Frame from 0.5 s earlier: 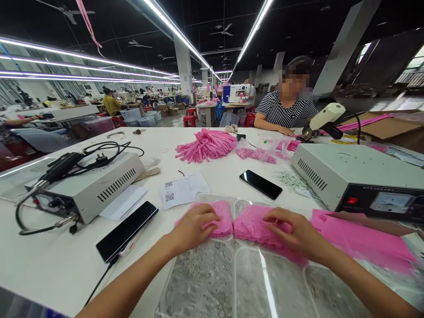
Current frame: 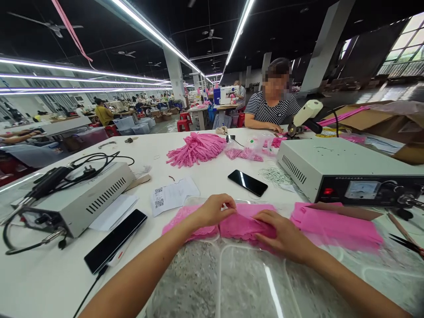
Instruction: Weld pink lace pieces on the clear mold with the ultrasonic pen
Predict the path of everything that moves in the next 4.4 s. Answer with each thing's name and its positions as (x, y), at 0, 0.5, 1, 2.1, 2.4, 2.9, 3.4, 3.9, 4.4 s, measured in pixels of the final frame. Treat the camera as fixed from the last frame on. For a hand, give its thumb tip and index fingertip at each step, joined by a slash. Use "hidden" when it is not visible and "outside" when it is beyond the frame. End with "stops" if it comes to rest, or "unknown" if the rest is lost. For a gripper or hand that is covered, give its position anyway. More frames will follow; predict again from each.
pink lace piece: (245, 219) (262, 252) (239, 286) (236, 284) stops
left hand: (233, 210)/(235, 213) (232, 261)/(234, 271) (199, 295)/(203, 300) (228, 225)/(233, 230) (227, 224)/(229, 230) (237, 225)/(232, 230) (237, 226)/(231, 231) (237, 229)/(236, 232) (238, 226)/(233, 225)
right hand: (255, 231)/(252, 222) (300, 270)/(279, 261) (282, 275)/(263, 272) (230, 228)/(237, 231) (231, 224)/(235, 229) (232, 226)/(235, 229) (234, 224)/(235, 227) (235, 222)/(237, 227) (236, 219)/(237, 224)

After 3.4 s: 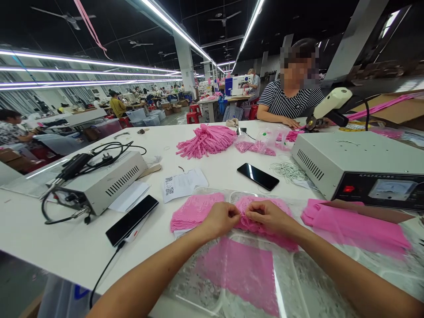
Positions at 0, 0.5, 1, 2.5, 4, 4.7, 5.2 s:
pink lace piece: (264, 208) (264, 209) (265, 209) (326, 192) (371, 312) stops
sheer pink mesh piece: hidden hidden hidden hidden (351, 225) (345, 230) (284, 221)
left hand: (244, 216)/(238, 220) (244, 219)/(243, 222) (245, 216)/(241, 216) (296, 212)/(293, 215) (328, 244)/(327, 231) (310, 209)/(314, 214) (260, 214)/(260, 214)
right hand: (241, 214)/(242, 217) (242, 212)/(244, 217) (244, 210)/(244, 214) (374, 192)/(371, 195) (371, 246)/(356, 237) (377, 238)/(358, 233) (326, 216)/(308, 220)

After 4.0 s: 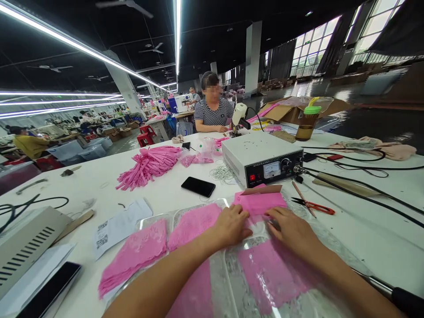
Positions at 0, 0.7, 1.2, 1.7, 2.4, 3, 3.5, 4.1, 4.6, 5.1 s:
sheer pink mesh piece: (260, 208) (249, 217) (202, 232) (254, 254) (279, 253) (278, 247) (280, 258) (279, 257) (284, 257) (286, 257)
left hand: (250, 231)/(248, 221) (228, 209)/(230, 212) (187, 234)/(187, 234) (234, 238)/(228, 242) (255, 254)/(245, 257) (243, 243)/(248, 247) (254, 277)/(259, 285) (247, 269)/(254, 276) (247, 268)/(252, 278) (239, 269)/(247, 274)
right hand: (272, 220)/(266, 216) (266, 215)/(260, 214) (227, 215)/(229, 219) unknown

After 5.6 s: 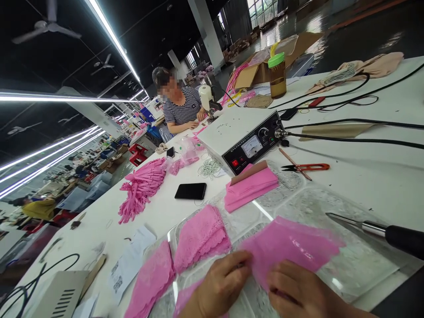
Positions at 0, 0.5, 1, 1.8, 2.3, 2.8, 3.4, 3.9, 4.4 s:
sheer pink mesh piece: (288, 248) (289, 247) (280, 259) (275, 252) stops
stack of pink mesh pieces: (251, 188) (251, 188) (251, 188) (251, 188) (251, 188) (244, 192) stops
left hand: (244, 274)/(253, 275) (244, 272)/(256, 274) (258, 270)/(263, 257) (244, 229)/(251, 226) (238, 195)/(235, 188) (238, 187)/(238, 180) unknown
right hand: (269, 294)/(268, 305) (283, 274)/(271, 281) (297, 227)/(299, 239) (292, 216)/(285, 216) (266, 195)/(263, 197) (251, 185)/(251, 177) (253, 181)/(252, 174) stops

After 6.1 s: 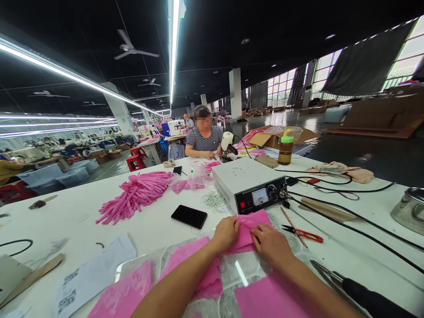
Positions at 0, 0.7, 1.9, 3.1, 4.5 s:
red thread snips: (303, 234) (303, 234) (303, 234) (283, 216) (262, 218)
left hand: (242, 227)/(238, 220) (247, 239)/(247, 224) (243, 239)/(244, 224) (242, 240)/(245, 225) (234, 224)/(231, 217)
right hand: (249, 236)/(250, 232) (255, 232)/(254, 222) (261, 228)/(262, 222) (281, 205)/(283, 202) (260, 223)/(260, 217)

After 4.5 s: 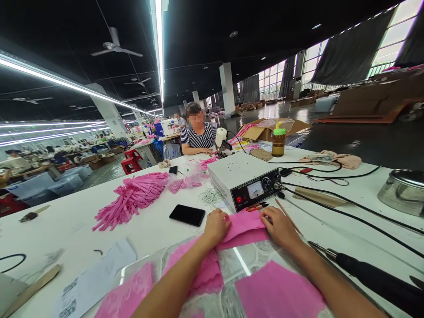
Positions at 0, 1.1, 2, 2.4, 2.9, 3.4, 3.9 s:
sheer pink mesh piece: (245, 223) (253, 216) outside outside outside outside outside
left hand: (231, 220)/(229, 213) (250, 217)/(248, 210) outside outside outside outside outside
right hand: (257, 217)/(257, 211) (260, 202)/(258, 200) outside outside outside outside outside

